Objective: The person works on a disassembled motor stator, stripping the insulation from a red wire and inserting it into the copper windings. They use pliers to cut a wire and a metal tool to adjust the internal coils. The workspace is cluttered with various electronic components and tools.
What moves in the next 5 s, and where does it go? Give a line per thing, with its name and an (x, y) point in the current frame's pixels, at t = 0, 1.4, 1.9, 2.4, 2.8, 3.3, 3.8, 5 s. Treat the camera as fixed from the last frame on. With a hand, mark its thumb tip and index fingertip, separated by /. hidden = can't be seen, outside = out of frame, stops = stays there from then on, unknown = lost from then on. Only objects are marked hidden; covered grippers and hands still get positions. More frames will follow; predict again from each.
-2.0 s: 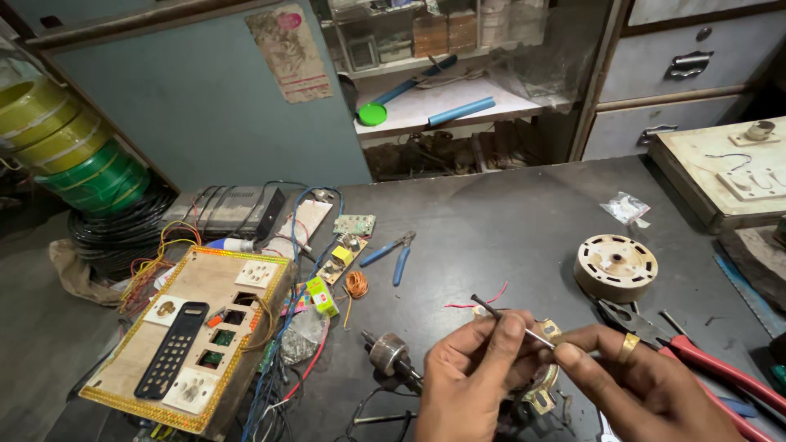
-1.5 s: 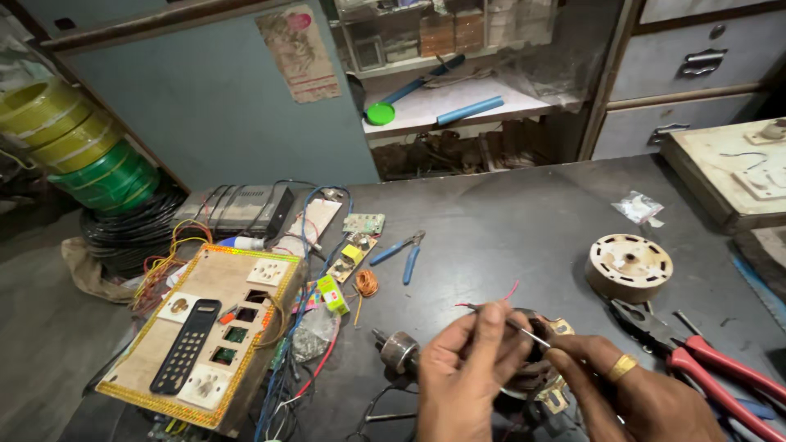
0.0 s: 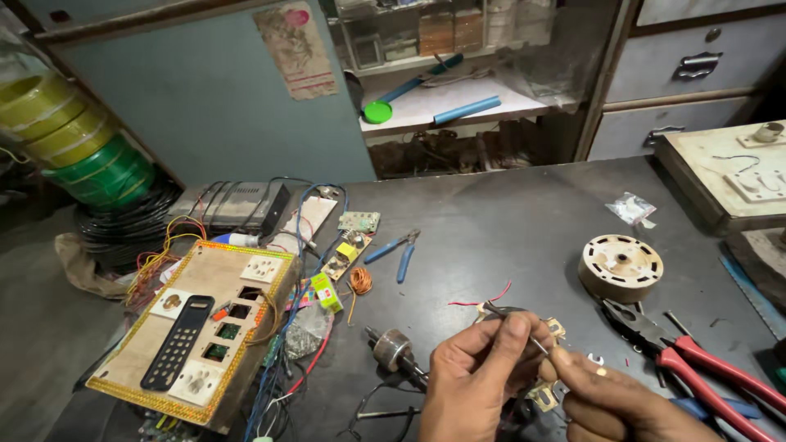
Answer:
black insulating sleeve: (506, 318) (507, 323) (516, 324) (502, 316) (503, 320) (494, 322) (513, 350) (503, 329)
thin metal screwdriver: (544, 351) (545, 352) (541, 353) (535, 347) (537, 345) (526, 352) (542, 374) (528, 351)
left hand: (518, 319)/(540, 329) (529, 334)/(539, 342) (494, 315)/(527, 314) (522, 322)/(542, 333) (508, 316)/(529, 326) (481, 300)/(508, 310) (475, 295)/(499, 299) (485, 302)/(500, 319)
right hand: (561, 362)/(553, 365) (555, 374)/(557, 356) (553, 373)/(543, 373) (540, 376)/(534, 354) (545, 367)/(558, 347) (543, 367)/(552, 360) (562, 392)/(573, 386) (541, 359)/(544, 361)

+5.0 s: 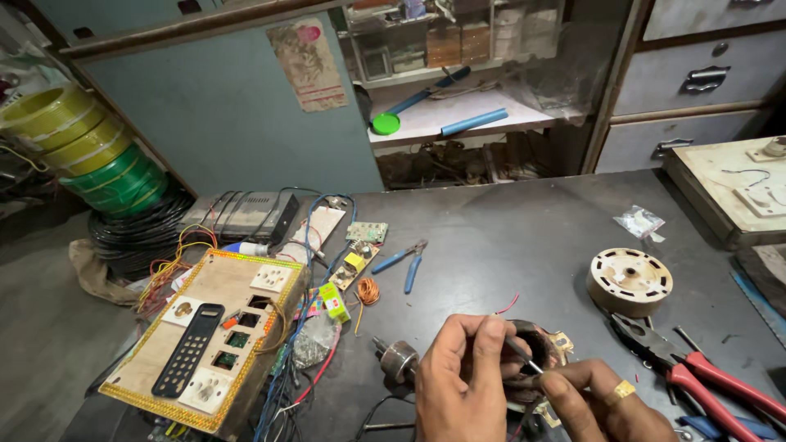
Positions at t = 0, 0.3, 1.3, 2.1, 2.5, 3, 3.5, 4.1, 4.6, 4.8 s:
black insulating sleeve: (512, 346) (529, 335) (512, 339) (514, 334) (521, 336) (529, 338) (558, 370) (561, 380) (544, 371) (542, 370)
thin metal screwdriver: (537, 368) (551, 362) (535, 362) (546, 367) (522, 383) hidden hidden (621, 395) (628, 405) (628, 405)
left hand: (494, 319)/(509, 336) (506, 327)/(529, 327) (486, 317)/(501, 322) (524, 342)/(547, 341) (435, 305)/(455, 310) (517, 350)/(530, 337) (544, 383)/(554, 370) (551, 392)/(556, 381) (529, 377)/(539, 367) (529, 375)/(541, 368)
right hand: (550, 378)/(553, 380) (565, 374)/(555, 376) (542, 381)/(529, 372) (551, 379)/(540, 382) (548, 374)/(546, 367) (637, 390)/(648, 378) (584, 374)/(574, 359) (626, 347)/(603, 351) (653, 343)/(654, 329) (648, 353)/(649, 336)

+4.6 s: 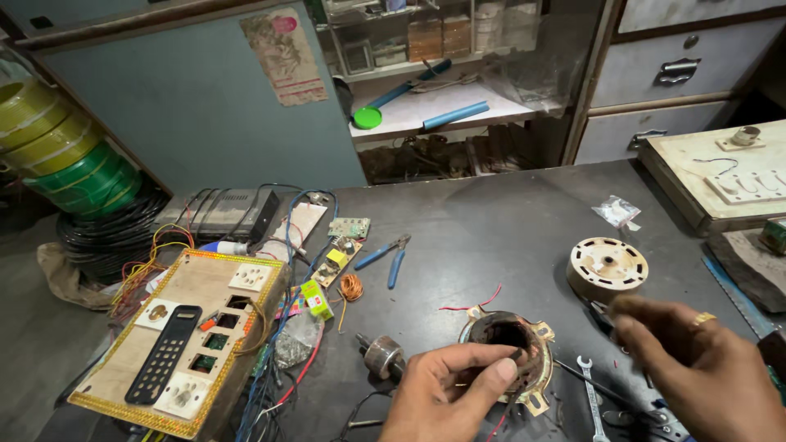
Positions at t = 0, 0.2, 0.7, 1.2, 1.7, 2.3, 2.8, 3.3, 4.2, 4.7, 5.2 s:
black insulating sleeve: (521, 359) (519, 357) (472, 346) (429, 335) (456, 363) (470, 343) (471, 342) hidden hidden hidden (446, 361)
black lead wire: hidden hidden hidden (439, 377) hidden hidden hidden hidden (493, 381) (545, 390) (492, 374)
left hand: (506, 365)/(516, 355) (506, 364)/(518, 356) (496, 362)/(504, 352) (439, 344)/(430, 341) (466, 373)/(458, 362) (472, 348)/(465, 340) (473, 349)/(466, 342) (478, 357)/(476, 348) (429, 385)/(432, 373) (423, 373)/(423, 361) (445, 377)/(442, 367)
right hand: (626, 328)/(628, 314) (621, 337)/(622, 321) (581, 355)/(573, 338) (533, 391)/(520, 356) (533, 392)/(525, 351) (519, 393)/(522, 348) (521, 383)/(518, 363) (514, 384)/(514, 333) (517, 372)/(504, 347) (519, 401)/(510, 350) (524, 391)/(518, 371)

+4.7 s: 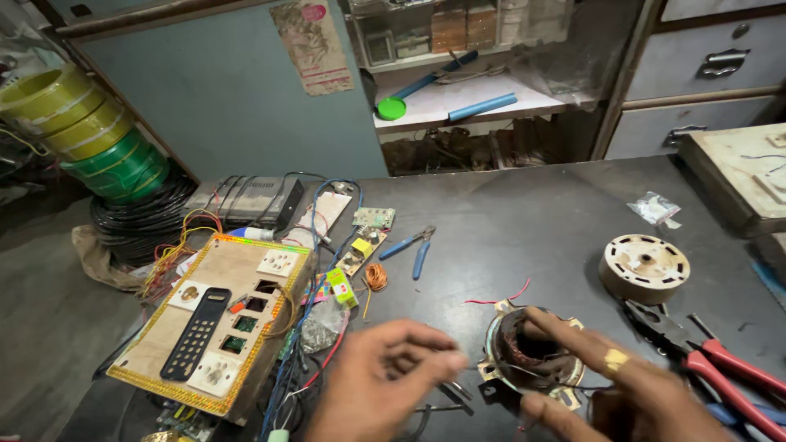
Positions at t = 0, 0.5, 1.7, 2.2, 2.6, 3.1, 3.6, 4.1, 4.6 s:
black insulating sleeve: hidden (477, 353) (514, 345) (523, 341) (544, 352) (525, 341) (523, 338) (526, 341) (535, 353)
black lead wire: (577, 388) (522, 369) (543, 368) (566, 350) (570, 348) (533, 343) (510, 336) (504, 336) hidden
left hand: (454, 365)/(452, 353) (476, 369)/(473, 360) (504, 351)/(515, 343) (507, 339)/(511, 315) (520, 345)/(517, 334) (503, 337)/(482, 295) (522, 347)/(479, 285) (521, 348)/(481, 288) (519, 363)/(520, 351)
right hand: (548, 399)/(539, 347) (553, 388)/(547, 369) (565, 372)/(566, 357) (577, 373)/(588, 368) (573, 375)/(578, 367) (551, 371)/(540, 345) (555, 372)/(550, 344) (551, 388)/(551, 336) (555, 378)/(547, 351)

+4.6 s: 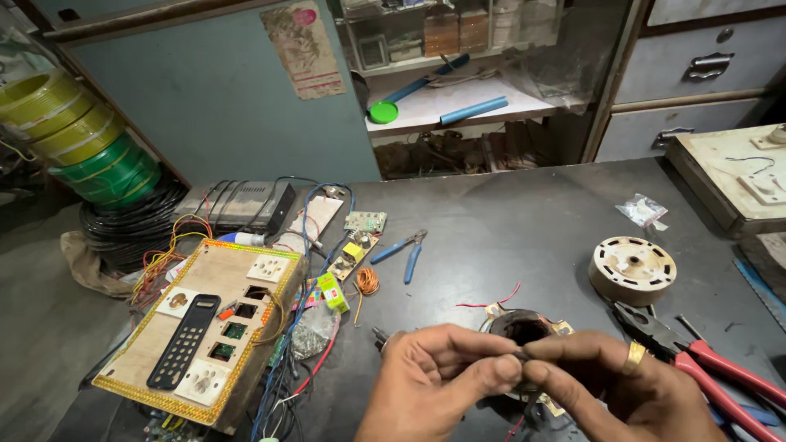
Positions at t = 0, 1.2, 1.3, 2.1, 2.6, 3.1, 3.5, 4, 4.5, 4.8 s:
black insulating sleeve: (521, 356) hidden hidden (509, 333) (516, 322) hidden hidden hidden hidden hidden
black lead wire: hidden (506, 333) (516, 349) (474, 333) (452, 303) (466, 376) (455, 380) (448, 378) (444, 363) (425, 351)
left hand: (504, 366)/(506, 354) (521, 346)/(516, 331) (520, 348)/(510, 335) (483, 311)/(483, 298) (483, 316)/(443, 261) (525, 342)/(525, 332) (525, 333)/(524, 323) (517, 333)/(515, 320) (515, 332)/(516, 321) (482, 314)/(475, 301)
right hand: (542, 381)/(534, 354) (537, 371)/(528, 349) (539, 377)/(528, 351) (548, 369)/(538, 337) (558, 354)/(554, 332) (549, 364)/(540, 338) (540, 371)/(530, 340) (536, 378)/(532, 359) (534, 388)/(528, 362) (530, 394)/(520, 353)

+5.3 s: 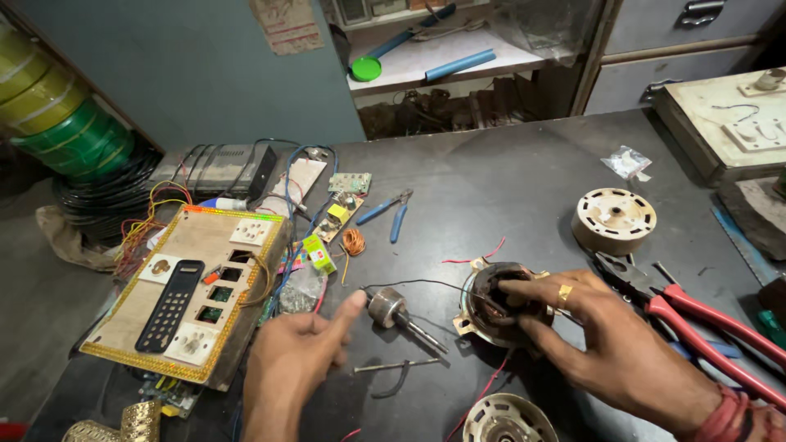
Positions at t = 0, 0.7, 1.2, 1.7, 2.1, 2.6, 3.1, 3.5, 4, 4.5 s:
black lead wire: (411, 282) (381, 290) (381, 290) (381, 290) (381, 290) (381, 290) (381, 290) (392, 275) (365, 280) (404, 296)
long red lead wire: (473, 399) (473, 399) (473, 399) (473, 399) (506, 351) (489, 316) (441, 309) (474, 310) (459, 306) (448, 296)
left hand: (360, 308)/(333, 347) (491, 340)/(492, 279) (507, 346)/(490, 285) (512, 375)/(486, 339) (513, 380)/(497, 356) (483, 335)/(479, 327) (460, 321)/(442, 274) (503, 320)/(498, 295) (494, 320)/(483, 284) (429, 307)/(428, 291)
right hand: (528, 333)/(507, 288) (509, 363)/(507, 277) (535, 353)/(514, 274) (541, 357)/(541, 300) (556, 351)/(559, 311) (564, 315)/(558, 289) (532, 327)/(519, 304) (530, 327)/(515, 303) (522, 316)/(515, 298) (515, 324)/(504, 301)

